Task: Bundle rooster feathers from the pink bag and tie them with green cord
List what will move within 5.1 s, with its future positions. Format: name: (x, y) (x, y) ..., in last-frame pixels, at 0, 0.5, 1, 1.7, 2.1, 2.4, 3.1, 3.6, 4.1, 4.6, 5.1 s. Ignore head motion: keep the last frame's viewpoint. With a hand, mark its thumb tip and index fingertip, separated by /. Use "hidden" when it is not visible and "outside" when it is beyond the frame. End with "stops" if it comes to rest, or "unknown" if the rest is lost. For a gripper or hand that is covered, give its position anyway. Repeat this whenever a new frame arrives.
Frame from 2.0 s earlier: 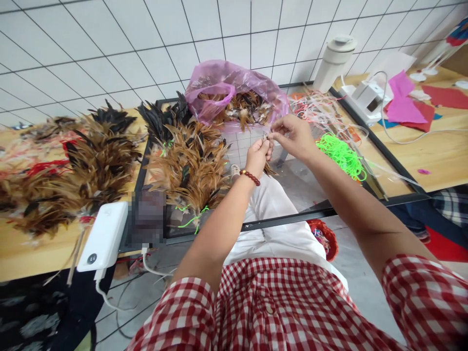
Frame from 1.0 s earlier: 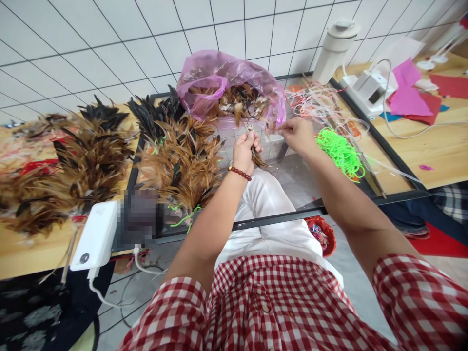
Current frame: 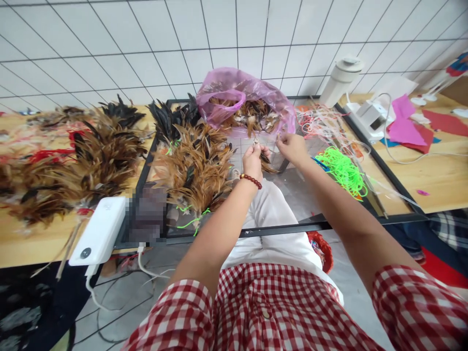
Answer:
brown rooster feather bundle: (264, 161) (265, 161) (271, 165) (272, 165) (271, 165) (273, 167) (265, 163) (260, 161) (264, 160) (267, 164) (271, 168)
left hand: (260, 140)/(261, 148) (264, 141)/(264, 147) (275, 144)/(274, 152) (275, 144)/(276, 151) (272, 144)/(273, 149) (281, 145)/(279, 156) (266, 138)/(265, 149) (256, 139)/(258, 147) (261, 140)/(261, 148) (266, 139)/(268, 147) (277, 140)/(275, 150)
right hand: (275, 141)/(277, 146) (268, 149)/(273, 153) (277, 136)/(283, 144) (278, 147)/(280, 149) (277, 149)/(278, 153) (275, 145)/(278, 147) (277, 144)/(277, 144) (279, 143)/(276, 145) (268, 143)/(271, 147) (279, 143)/(278, 147) (280, 137)/(279, 136)

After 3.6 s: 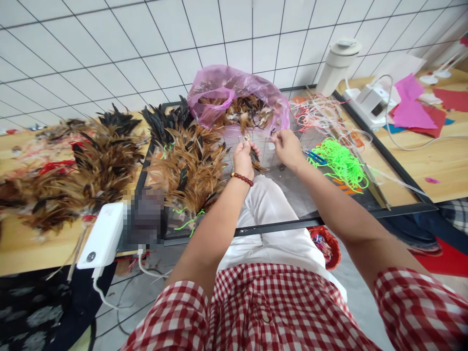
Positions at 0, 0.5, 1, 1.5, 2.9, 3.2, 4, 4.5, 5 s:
brown rooster feather bundle: (254, 159) (258, 158) (262, 161) (265, 165) stops
left hand: (249, 136)/(250, 145) (254, 138)/(254, 145) (258, 136)/(261, 144) (269, 137)/(269, 147) (271, 138)/(269, 152) (267, 139)/(265, 151) (277, 143)/(272, 156) (274, 140)/(269, 154) (273, 141)/(270, 154)
right hand: (274, 139)/(271, 141) (259, 140)/(264, 144) (268, 140)/(270, 144) (270, 133)/(272, 132) (284, 148)/(281, 140) (302, 129)/(305, 138) (330, 199)/(335, 197) (299, 184)/(296, 186) (344, 197)/(340, 191)

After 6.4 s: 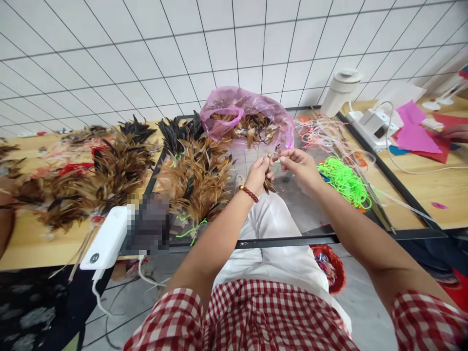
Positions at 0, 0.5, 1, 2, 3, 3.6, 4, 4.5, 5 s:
brown rooster feather bundle: (268, 178) (264, 179) (285, 181) (275, 171) (266, 175) (272, 170) (271, 170) (272, 165) (272, 169)
short green cord: (276, 162) (273, 168) (290, 179) (279, 168) (269, 160) stops
left hand: (270, 154)/(269, 166) (265, 158)/(267, 168) (295, 173)/(284, 185) (277, 166)/(277, 175) (272, 151)/(272, 165) (274, 158)/(270, 173) (273, 156)/(272, 172) (279, 157)/(277, 163) (278, 154)/(274, 162)
right hand: (278, 160)/(280, 157) (284, 170)/(281, 172) (285, 164)/(288, 168) (279, 170)/(280, 173) (269, 170)/(275, 170) (268, 170)/(278, 172) (276, 169)/(281, 167) (278, 164)/(277, 167) (276, 171)/(270, 171)

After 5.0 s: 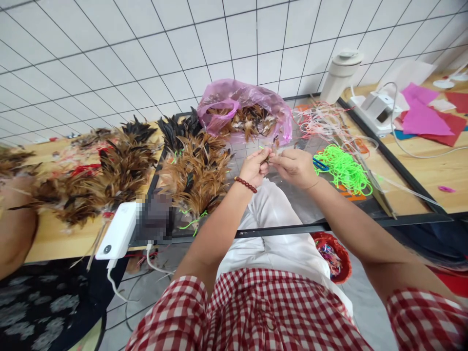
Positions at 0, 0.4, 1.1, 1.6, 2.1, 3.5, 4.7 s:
brown rooster feather bundle: (269, 160) (268, 162) (268, 163) (271, 163) (271, 161) (274, 162) (281, 166)
short green cord: (269, 150) (265, 155) (270, 176) (274, 167) (276, 169) (271, 163) (272, 163)
left hand: (275, 144)/(271, 152) (271, 150)/(268, 155) (272, 153)/(271, 158) (276, 160)/(275, 165) (279, 164)/(273, 169) (271, 162)/(278, 153) unknown
right hand: (273, 162)/(268, 162) (275, 161)/(271, 158) (268, 173)/(275, 172) (277, 161)/(281, 162) (273, 160)/(278, 159) (271, 165)/(271, 163) (278, 161)/(281, 162)

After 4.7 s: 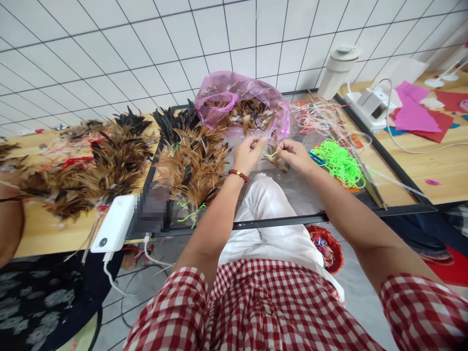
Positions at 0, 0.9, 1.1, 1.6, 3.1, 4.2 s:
brown rooster feather bundle: (279, 159) (277, 139) (286, 144) (278, 157) (203, 116) (224, 159)
short green cord: (270, 156) (265, 152) (271, 154) (265, 173) (201, 133) (232, 174)
right hand: (275, 154)/(279, 155) (271, 158)/(271, 149) (270, 157)/(275, 151) (264, 170)/(266, 163) (269, 152)/(271, 149) (269, 155)/(270, 151)

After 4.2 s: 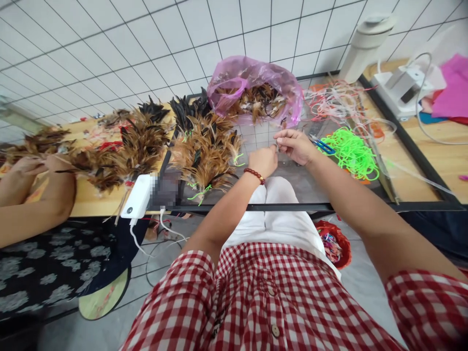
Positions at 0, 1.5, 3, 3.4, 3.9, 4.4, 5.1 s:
small bunch of brown feathers: hidden hidden (265, 144) (266, 130) (267, 131) (261, 128) (263, 130)
left hand: (275, 154)/(274, 151) (263, 128)/(267, 127) (264, 122)/(261, 125) (266, 123)/(264, 124) (271, 125)/(268, 125) (261, 119)/(259, 124) (263, 121)/(261, 124)
right hand: (274, 143)/(276, 139) (282, 118)/(283, 121) (291, 134)/(288, 136) (269, 120)/(275, 128) (265, 125)/(271, 131) (272, 127)/(273, 129) (279, 104)/(281, 110)

